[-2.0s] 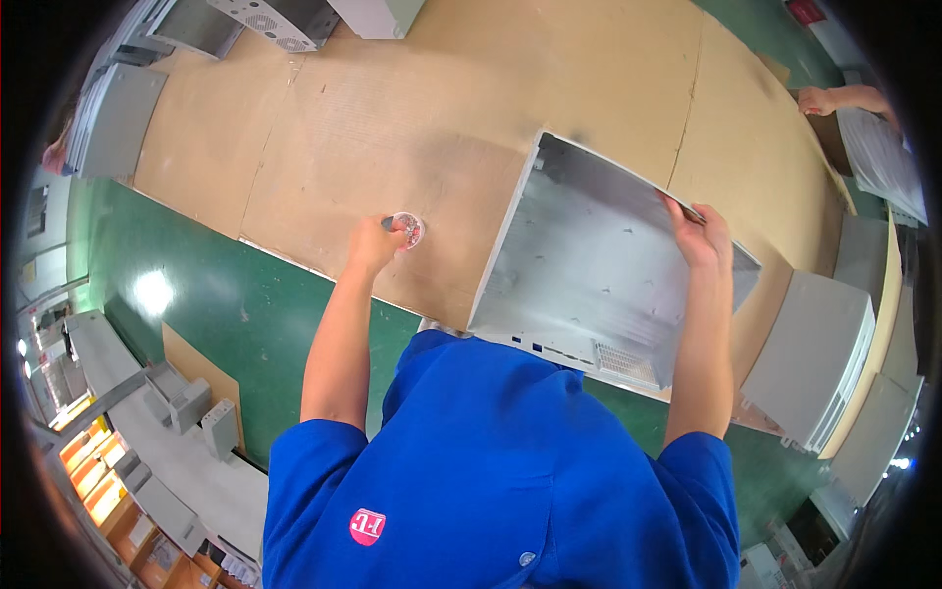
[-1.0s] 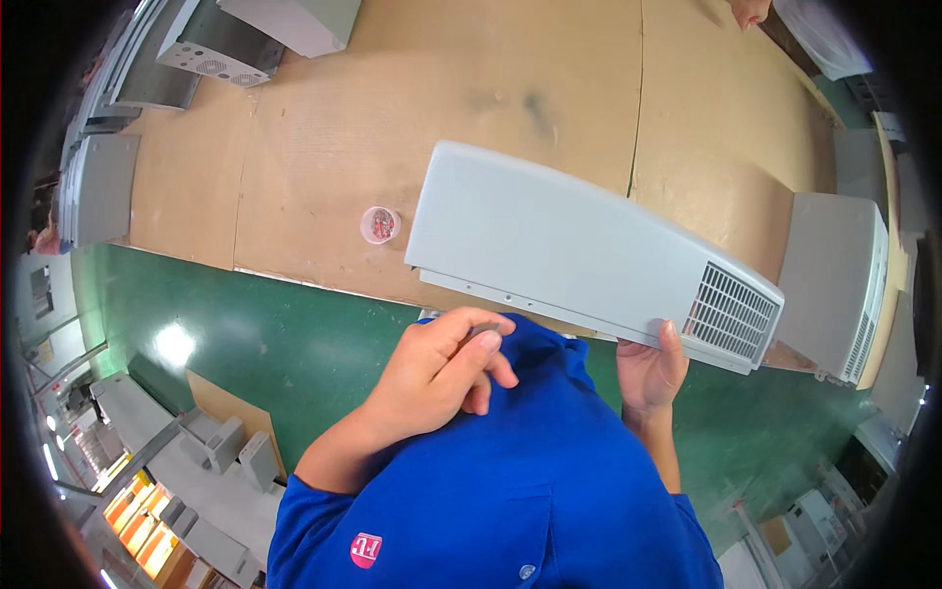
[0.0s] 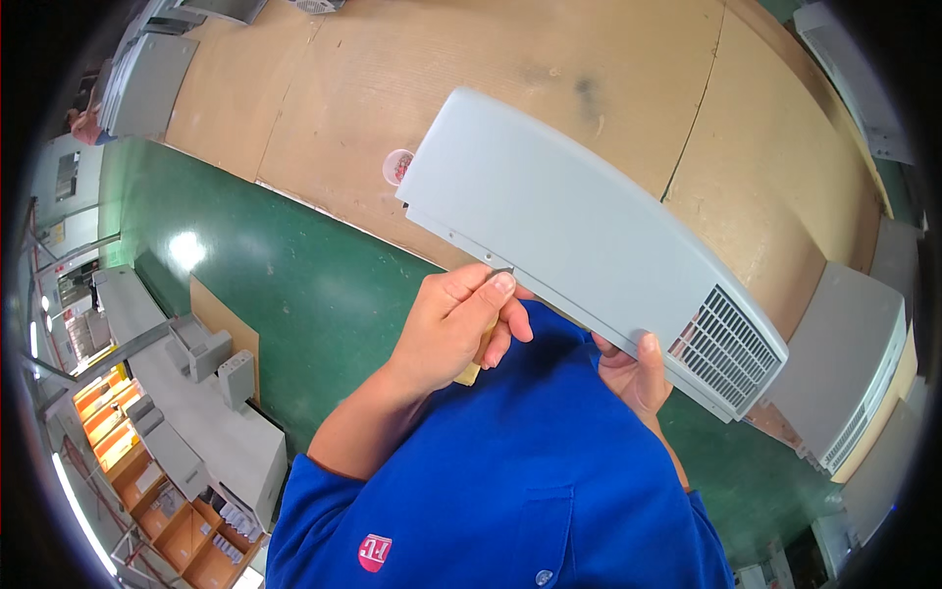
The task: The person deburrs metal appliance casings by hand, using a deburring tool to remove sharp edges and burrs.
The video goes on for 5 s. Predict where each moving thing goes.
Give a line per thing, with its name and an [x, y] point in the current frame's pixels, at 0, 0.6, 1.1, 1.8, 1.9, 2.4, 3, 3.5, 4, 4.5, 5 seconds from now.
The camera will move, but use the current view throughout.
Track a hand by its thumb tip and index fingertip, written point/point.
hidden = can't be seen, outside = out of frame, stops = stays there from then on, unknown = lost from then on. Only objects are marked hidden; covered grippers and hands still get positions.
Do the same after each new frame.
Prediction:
yellow-handled deburring blade: [484, 324] [472, 284] [504, 264] [493, 245] [482, 253] [461, 283] [478, 325] [472, 317] [489, 274] [488, 270] hidden
left hand: [503, 275]/[526, 299] [501, 281]/[485, 262] [501, 273]/[484, 267] [478, 261]/[473, 255] [484, 263]/[474, 258] [474, 297]/[483, 290] [496, 281]/[516, 295] [495, 277]/[519, 288] [500, 270]/[504, 303] [492, 262]/[489, 314] [399, 170]/[390, 196]
right hand: [647, 338]/[657, 290] [646, 338]/[667, 293] [645, 337]/[667, 291] [641, 333]/[667, 287] [640, 334]/[666, 287] [639, 334]/[667, 288] [644, 334]/[668, 289] [646, 332]/[661, 287] [648, 335]/[667, 290] [647, 331]/[668, 286] [656, 346]/[623, 308]

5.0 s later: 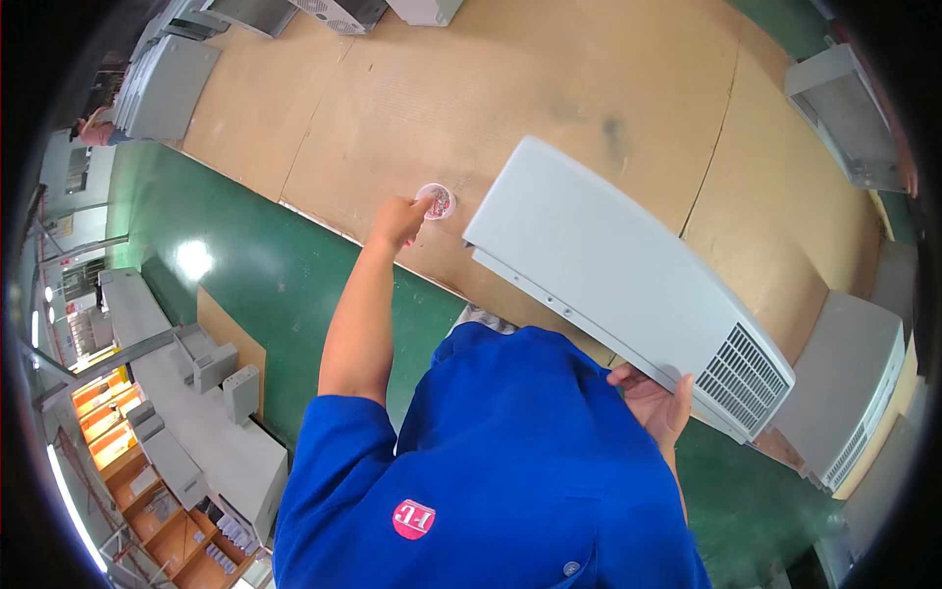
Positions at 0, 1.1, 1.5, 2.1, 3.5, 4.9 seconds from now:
gray vented metal casing: [621, 280] [591, 283] [591, 286] [600, 285] [636, 270] outside
yellow-handled deburring blade: hidden [498, 332] [500, 342] [494, 338] hidden [447, 207]
left hand: [432, 200]/[421, 224] [503, 303]/[527, 309] [503, 300]/[531, 311] [506, 298]/[533, 311] [433, 192]/[418, 217] [455, 209]/[447, 217]
right hand: [680, 378]/[650, 344] [569, 235]/[580, 164] [567, 231]/[578, 163] [570, 229]/[579, 160] [655, 395]/[625, 363] outside

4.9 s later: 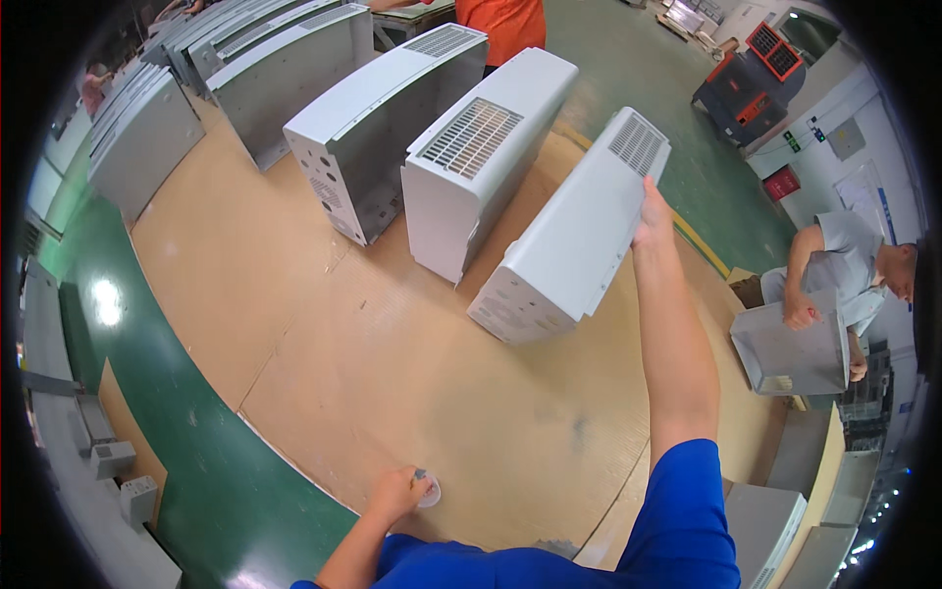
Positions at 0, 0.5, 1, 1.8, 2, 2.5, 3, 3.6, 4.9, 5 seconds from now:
gray vented metal casing: [571, 233] [561, 237] [561, 340] stops
gray vented metal casing: [761, 530] [761, 530] [761, 530] [735, 534] [732, 534] [671, 573] outside outside outside outside
yellow-handled deburring blade: [419, 476] [413, 479] [434, 502] [469, 535] [479, 537] outside outside [576, 588] [565, 580] [561, 579]
left hand: [429, 482]/[417, 482] [423, 491]/[416, 479] [411, 492]/[412, 472] [483, 536]/[470, 526] [495, 538]/[478, 527] outside outside outside/[568, 587] outside/[554, 582] outside/[554, 582]
right hand: [648, 175]/[627, 167] [617, 180]/[604, 184] [712, 511]/[705, 510] [764, 539]/[768, 547] [768, 529]/[758, 543] [714, 580]/[714, 584] outside outside outside outside

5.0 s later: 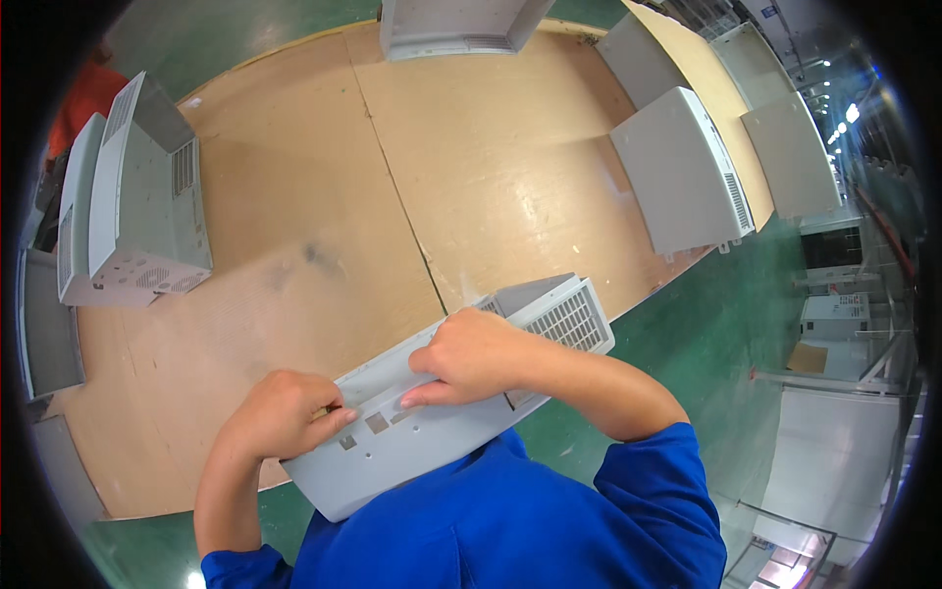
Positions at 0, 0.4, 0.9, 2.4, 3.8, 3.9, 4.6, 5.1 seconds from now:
gray vented metal casing: [449, 405] [404, 419] [395, 427] [383, 436] stops
yellow-handled deburring blade: [327, 411] [334, 396] [351, 393] hidden hidden hidden [299, 417] [327, 440]
left hand: [348, 420]/[330, 418] [360, 407]/[345, 410] [375, 421]/[349, 400] [250, 404]/[262, 411] [317, 433]/[308, 432] stops
right hand: [411, 408]/[446, 375] [429, 394]/[465, 366] [424, 395]/[462, 366] [442, 380]/[471, 354] [429, 395]/[467, 363] [430, 394]/[468, 363] [430, 389]/[469, 359] [433, 386]/[470, 355]

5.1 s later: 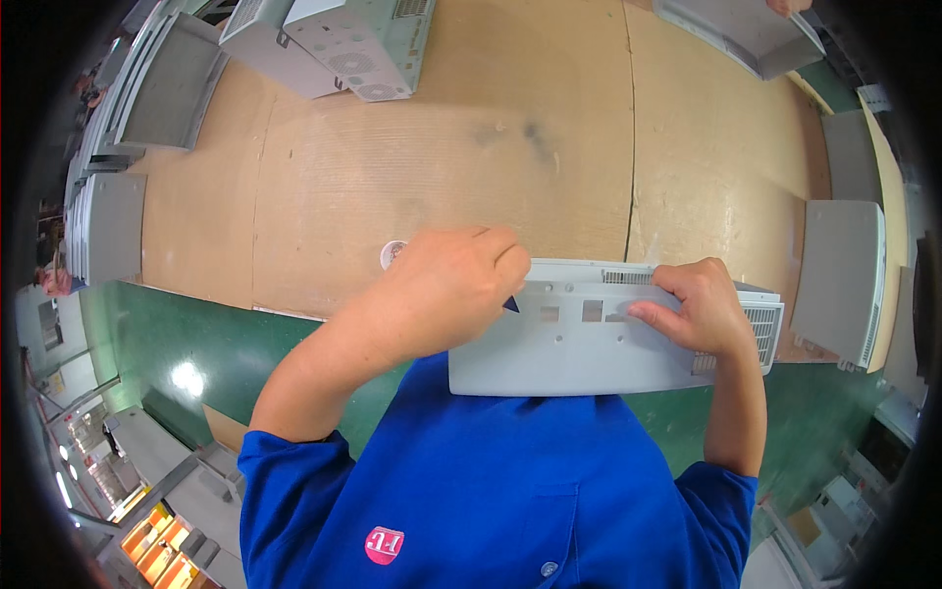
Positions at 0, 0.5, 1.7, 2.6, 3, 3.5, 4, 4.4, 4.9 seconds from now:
gray vented metal casing: [603, 328] [583, 327] [553, 323] [551, 319] [549, 340] [583, 215] [587, 222] [587, 231] [617, 229]
yellow-handled deburring blade: [509, 302] [388, 254] [471, 302] [470, 303] [405, 254] [403, 250] [385, 257] [383, 268] [360, 275]
left hand: [506, 292]/[500, 284] [400, 253]/[391, 254] [477, 305]/[478, 301] [476, 301]/[475, 299] [410, 259]/[405, 257] [408, 260]/[399, 260] [393, 261]/[384, 258] [393, 267]/[384, 270] [378, 268]/[376, 273]
right hand: [634, 311]/[678, 304] [640, 306]/[678, 301] [666, 283]/[695, 282] [661, 290]/[692, 284] [682, 376]/[692, 349] [635, 307]/[653, 295] [578, 313]/[579, 300] [647, 136]/[625, 147] [713, 261]/[693, 233]

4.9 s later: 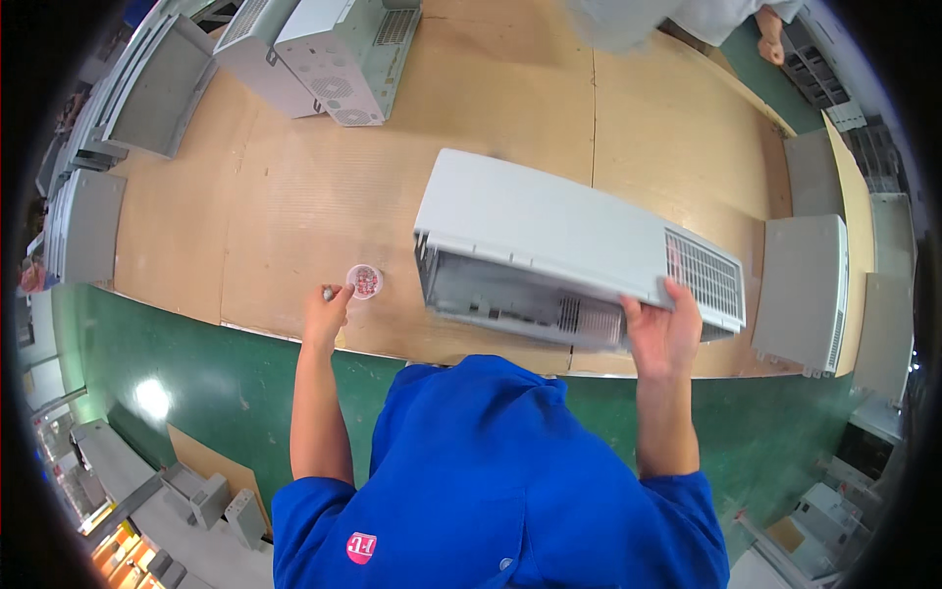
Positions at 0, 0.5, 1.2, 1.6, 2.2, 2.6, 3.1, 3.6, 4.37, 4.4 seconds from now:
gray vented metal casing: [574, 250] [555, 281] [550, 286] [550, 286] [549, 283] [549, 274] [538, 289] [541, 290] [538, 283] [537, 282]
yellow-handled deburring blade: [328, 294] [422, 368] [473, 370] [489, 370] [489, 354] [491, 345] hidden hidden [355, 288] [354, 286]
left hand: [345, 288]/[343, 294] [417, 370]/[440, 357] [482, 326]/[501, 330] [490, 327]/[510, 334] [485, 321]/[503, 336] [484, 310]/[503, 324] [482, 310]/[500, 350] [483, 312]/[494, 350] [367, 290]/[363, 290] [368, 292]/[364, 289]
right hand: [669, 278]/[649, 253] [638, 347]/[633, 308] [628, 351]/[624, 310] [623, 351]/[623, 310] [607, 398]/[580, 378] [562, 236]/[577, 213] [546, 188]/[540, 183] [491, 230]/[469, 180] [513, 168]/[510, 153] [513, 169]/[509, 155]

